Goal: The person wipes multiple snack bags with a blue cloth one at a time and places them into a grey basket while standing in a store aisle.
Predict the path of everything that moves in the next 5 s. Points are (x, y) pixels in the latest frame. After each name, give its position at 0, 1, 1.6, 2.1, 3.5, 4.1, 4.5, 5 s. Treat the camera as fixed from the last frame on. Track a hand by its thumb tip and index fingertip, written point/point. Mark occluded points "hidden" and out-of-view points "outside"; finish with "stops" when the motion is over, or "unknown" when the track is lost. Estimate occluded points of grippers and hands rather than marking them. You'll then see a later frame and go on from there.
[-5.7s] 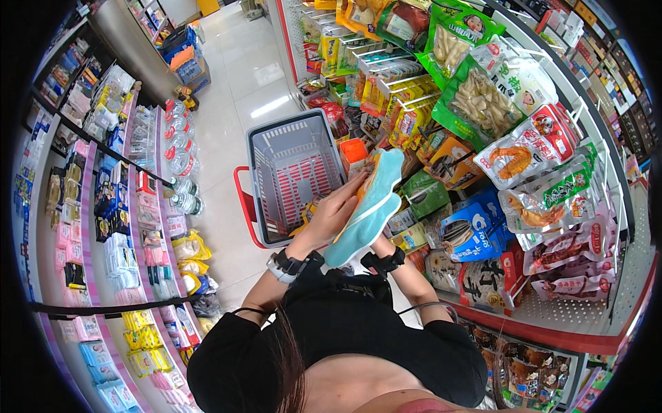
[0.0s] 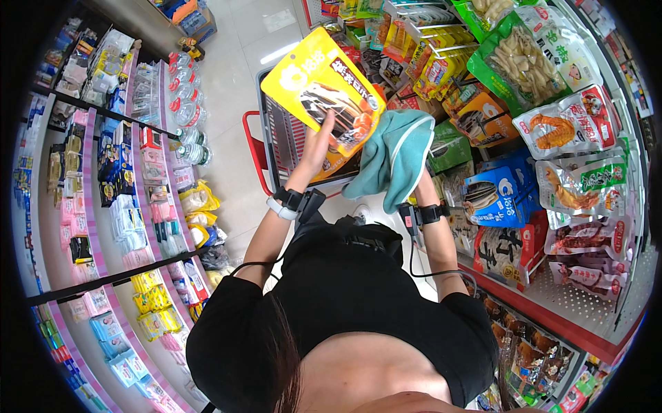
teal cleaning cloth: hidden (380, 126) (386, 133) (425, 146) (481, 198) (469, 180) stops
yellow-orange sunflower seed bag: (324, 91) (357, 87) (367, 129) (412, 135) (440, 154) (453, 142) (455, 137) (465, 132)
left hand: (330, 113)/(338, 111) (348, 124)/(356, 117) (371, 142)/(364, 120) (399, 145)/(404, 137) (447, 119)/(451, 122) (456, 110)/(458, 115) (458, 106)/(457, 113) (468, 103)/(467, 101)

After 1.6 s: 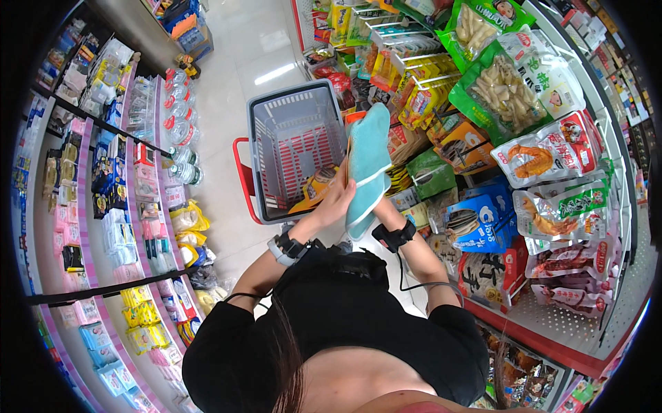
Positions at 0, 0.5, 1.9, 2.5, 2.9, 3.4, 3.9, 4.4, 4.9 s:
teal cleaning cloth: (368, 165) (407, 176) (463, 225) (453, 207) (453, 204) (452, 209) (415, 210) (370, 178) (376, 170)
yellow-orange sunflower seed bag: (348, 165) (391, 170) (421, 185) (435, 172) (437, 168) (447, 162) (463, 155) stops
yellow-orange sunflower seed bag: (317, 189) (317, 189) hidden hidden hidden hidden hidden (325, 187) (320, 168)
left hand: (351, 177)/(347, 153) (378, 179)/(385, 169) (428, 152)/(432, 154) (439, 141)/(440, 146) (441, 137)/(440, 143) (451, 133)/(451, 130) (407, 153)/(411, 158) (334, 195)/(321, 181) (317, 161)/(322, 160)
right hand: (342, 180)/(345, 155) (385, 174)/(388, 160) (445, 229)/(456, 220) (442, 199)/(454, 192) (448, 196)/(460, 189) (442, 204)/(453, 198) (403, 205)/(410, 195) (358, 176)/(357, 169) (361, 189)/(359, 180)

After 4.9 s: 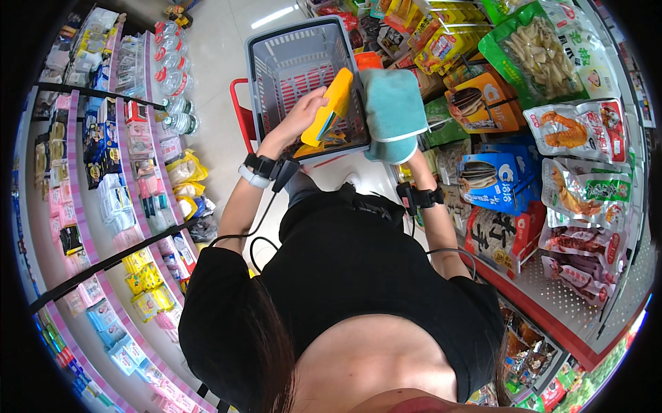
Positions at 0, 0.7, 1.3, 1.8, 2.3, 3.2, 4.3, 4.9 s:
teal cleaning cloth: (393, 112) (384, 107) (375, 112) (379, 109) (398, 112) (400, 127) (391, 134) (395, 116)
yellow-orange sunflower seed bag: (328, 107) (360, 104) (333, 81) (310, 72) (331, 83) (343, 86) (328, 63) (343, 69)
left hand: (327, 100)/(332, 99) (347, 91)/(366, 76) (328, 111)/(340, 96) (305, 86)/(337, 77) (341, 96)/(358, 85) (355, 107)/(348, 91) (349, 100)/(342, 84) (346, 99)/(353, 89)
right hand: (375, 131)/(374, 122) (355, 124)/(355, 113) (348, 129)/(348, 118) (357, 118)/(357, 105) (376, 119)/(378, 105) (377, 114)/(379, 99) (374, 111)/(376, 99) (364, 121)/(367, 105)

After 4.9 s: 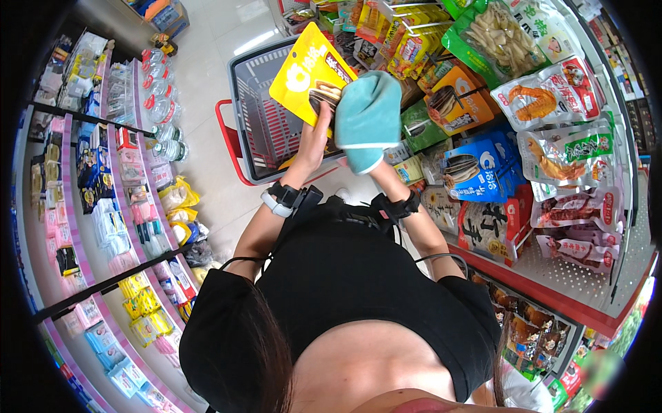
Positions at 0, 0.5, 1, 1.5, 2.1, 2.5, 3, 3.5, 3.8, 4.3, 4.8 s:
teal cleaning cloth: (368, 118) hidden hidden hidden hidden (431, 157) (452, 152) (458, 148) (455, 151) (433, 157) (377, 119)
yellow-orange sunflower seed bag: (314, 78) (339, 89) (340, 95) (397, 140) (402, 147) (398, 135) (416, 121) (427, 112) (435, 109) (448, 109) (448, 109)
left hand: (319, 105)/(326, 97) (326, 116)/(341, 114) (332, 108)/(341, 102) (387, 137)/(384, 136) (407, 137)/(403, 133) (409, 126)/(406, 121) (419, 92)/(420, 93) (434, 83)/(434, 87) (436, 82)/(431, 85) (423, 89)/(421, 86) (302, 126)/(303, 125)

